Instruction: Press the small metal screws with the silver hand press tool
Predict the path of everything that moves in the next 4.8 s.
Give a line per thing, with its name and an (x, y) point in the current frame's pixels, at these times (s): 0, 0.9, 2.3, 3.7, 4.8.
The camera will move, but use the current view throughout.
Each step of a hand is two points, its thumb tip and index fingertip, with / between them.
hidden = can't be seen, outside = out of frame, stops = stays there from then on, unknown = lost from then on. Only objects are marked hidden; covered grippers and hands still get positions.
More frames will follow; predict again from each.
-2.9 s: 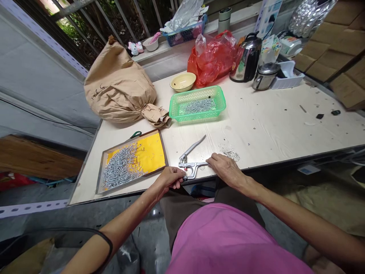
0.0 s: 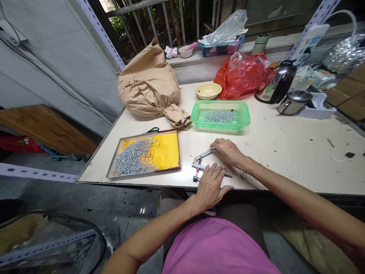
small metal screw: hidden hidden hidden (169, 158) (199, 175)
left hand: (233, 188)/(229, 170) (184, 166)/(187, 162) (207, 202)/(213, 196) (169, 158)/(168, 161) (201, 172)/(198, 175)
right hand: (213, 150)/(211, 151) (202, 175)/(201, 178) (201, 174)/(200, 175) (219, 176)/(218, 178) (224, 172)/(220, 172)

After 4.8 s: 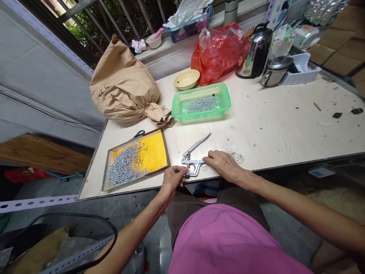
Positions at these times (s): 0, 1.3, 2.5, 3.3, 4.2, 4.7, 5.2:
silver hand press tool: (196, 160) (198, 160) (193, 160) (185, 157) (192, 160) stops
small metal screw: hidden hidden hidden hidden (171, 169) (185, 172) (185, 173)
left hand: (189, 168)/(187, 172) (200, 170)/(198, 158) (213, 173)/(212, 160) (160, 181)/(163, 174) (169, 166)/(170, 169) (186, 168)/(184, 174) (187, 170)/(183, 176)
right hand: (211, 163)/(208, 164) (208, 165)/(207, 154) (206, 150)/(204, 146) (182, 175)/(181, 177) (202, 166)/(199, 166) stops

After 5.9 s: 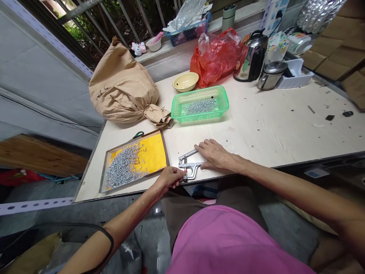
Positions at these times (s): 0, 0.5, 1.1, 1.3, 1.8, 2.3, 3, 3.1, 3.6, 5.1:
silver hand press tool: (193, 163) (195, 162) (201, 159) (201, 157) (192, 163) (189, 160) (188, 168) (188, 168) (193, 165) (192, 162)
left hand: (190, 172)/(183, 178) (195, 170)/(193, 162) (203, 163)/(202, 158) (203, 161)/(201, 160) (213, 178)/(214, 166) (220, 189)/(216, 173) (143, 162)/(139, 165) (144, 162)/(141, 165) (142, 166)/(143, 168) (190, 173)/(182, 178)
right hand: (202, 167)/(196, 149) (204, 167)/(195, 150) (204, 163)/(206, 159) (202, 160)/(206, 160) (207, 145)/(208, 146) (179, 176)/(183, 176) (192, 136)/(191, 132) (194, 152)/(192, 149) (206, 165)/(203, 165) (209, 163)/(207, 166)

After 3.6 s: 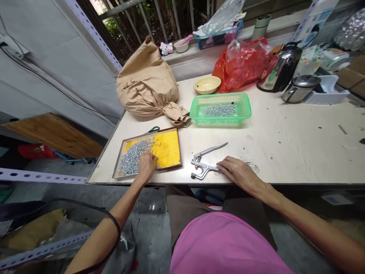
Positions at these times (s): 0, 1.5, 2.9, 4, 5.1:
silver hand press tool: (206, 165) (205, 163) (213, 161) (205, 165) (204, 164)
left hand: (155, 158)/(155, 160) (202, 173)/(194, 177) (214, 169)/(213, 154) (232, 201)/(232, 189) (173, 155)/(172, 156)
right hand: (221, 167)/(217, 168) (223, 166)/(220, 169) (221, 169)/(220, 158) (201, 169)/(203, 169) (218, 171)/(216, 171)

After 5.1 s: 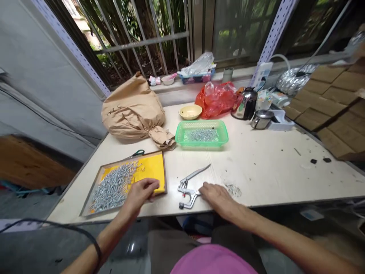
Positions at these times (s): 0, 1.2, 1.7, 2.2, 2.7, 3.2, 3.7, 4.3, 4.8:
silver hand press tool: (193, 190) (196, 192) (198, 190) (209, 183) (205, 184) (190, 190) (186, 193) (185, 199) (186, 197)
small metal screw: (159, 185) (186, 203) (187, 200) hidden hidden hidden hidden hidden hidden
left hand: (160, 182)/(159, 183) (187, 201)/(185, 206) (188, 198)/(183, 201) unknown
right hand: (206, 197)/(204, 197) (206, 200)/(199, 176) (203, 195)/(203, 181) (207, 188)/(210, 177) (209, 179)/(208, 182) (207, 178)/(208, 178) (182, 204)/(183, 206) (190, 137)/(188, 134) (192, 187)/(188, 188)

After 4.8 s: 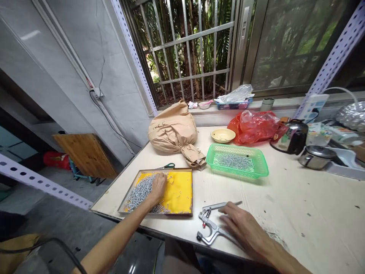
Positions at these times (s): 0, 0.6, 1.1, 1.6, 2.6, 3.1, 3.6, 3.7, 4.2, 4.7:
silver hand press tool: (216, 225) (212, 226) (209, 229) (209, 229) (221, 219) (220, 219) (219, 218) (219, 218) (218, 218) (230, 220)
small metal screw: hidden (174, 183) (171, 193) (161, 196) (210, 229) (208, 230) (209, 230) (209, 230) (208, 231) hidden
right hand: (224, 215)/(218, 215) (209, 211)/(204, 207) (172, 190)/(173, 194) (168, 187)/(166, 188) (238, 231)/(239, 236) (239, 230)/(239, 235) (237, 230)/(237, 232) (233, 234)/(231, 218) (233, 233)/(230, 209) (239, 236)/(236, 214)

